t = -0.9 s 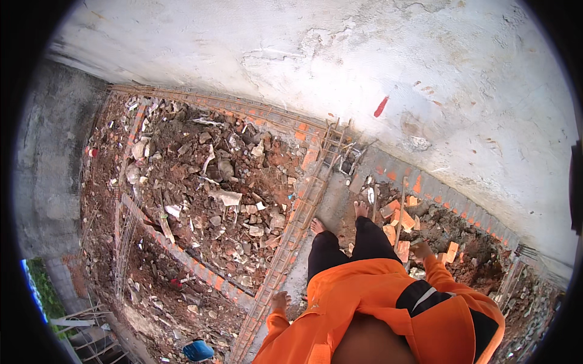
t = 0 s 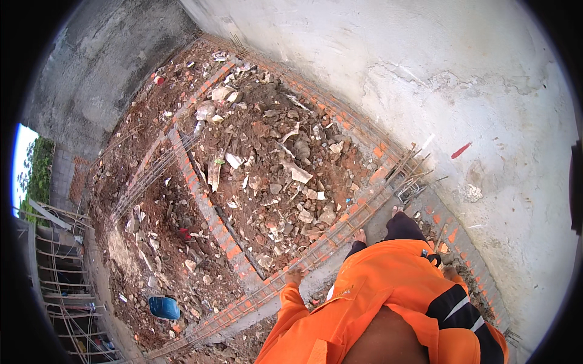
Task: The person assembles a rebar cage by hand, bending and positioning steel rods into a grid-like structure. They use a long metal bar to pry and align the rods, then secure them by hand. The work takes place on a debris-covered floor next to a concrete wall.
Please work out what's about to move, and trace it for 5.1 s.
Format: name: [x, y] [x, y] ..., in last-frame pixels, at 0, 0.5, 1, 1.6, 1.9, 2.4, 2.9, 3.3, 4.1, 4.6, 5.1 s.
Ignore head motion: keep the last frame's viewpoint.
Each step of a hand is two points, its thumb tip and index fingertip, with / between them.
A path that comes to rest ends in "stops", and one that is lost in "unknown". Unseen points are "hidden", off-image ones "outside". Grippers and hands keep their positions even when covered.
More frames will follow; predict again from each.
long rebar cage with gray hooked ends: [305, 258] [305, 258] [305, 258] [305, 258] [305, 258] [305, 258] [305, 258] [305, 258] [305, 258] [305, 258] [365, 214]
long rebar cage with rusty hooked ends: [321, 98] [321, 98] [321, 98] [321, 98] [321, 98] [321, 98] [321, 98] [321, 98] [321, 98] [321, 98] [351, 140]
left hand: [301, 269]/[303, 271] [302, 275]/[303, 274] [298, 268]/[299, 268] [405, 204]/[404, 197] [533, 195]/[530, 184] [542, 192]/[540, 184] [451, 154]/[452, 154] [286, 159]/[285, 160] [358, 113]/[360, 113] [376, 146]/[384, 137] [377, 152]/[389, 143]
right hand: [441, 273]/[441, 272] [434, 237]/[431, 234] [439, 241]/[437, 238] [437, 247]/[437, 245] [437, 243]/[435, 241] [443, 244]/[441, 242] [441, 206]/[440, 205] [419, 186]/[422, 187] [353, 198]/[354, 203] [377, 190]/[379, 200] [376, 198]/[371, 198]

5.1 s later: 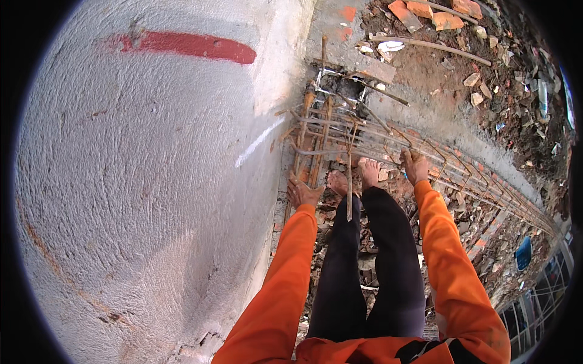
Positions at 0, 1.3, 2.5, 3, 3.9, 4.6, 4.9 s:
long rebar cage with gray hooked ends: [441, 167] [461, 185] [496, 253] [498, 272] [494, 288] [484, 280] [471, 274]
long rebar cage with rusty hooked ends: [301, 193] [300, 223] [291, 259] [298, 265] [301, 262] [298, 261] [306, 261]
left hand: [322, 186]/[291, 173] [303, 201]/[304, 201] [303, 273]/[304, 282] [307, 296]/[306, 304] [308, 294]/[313, 287] [309, 286]/[312, 280] [313, 282]/[318, 279]
right hand: [403, 152]/[404, 159] [410, 189]/[412, 202] [444, 255]/[442, 264] [450, 276]/[446, 275] [444, 262]/[438, 256] [441, 250]/[437, 248] [441, 249]/[434, 248]

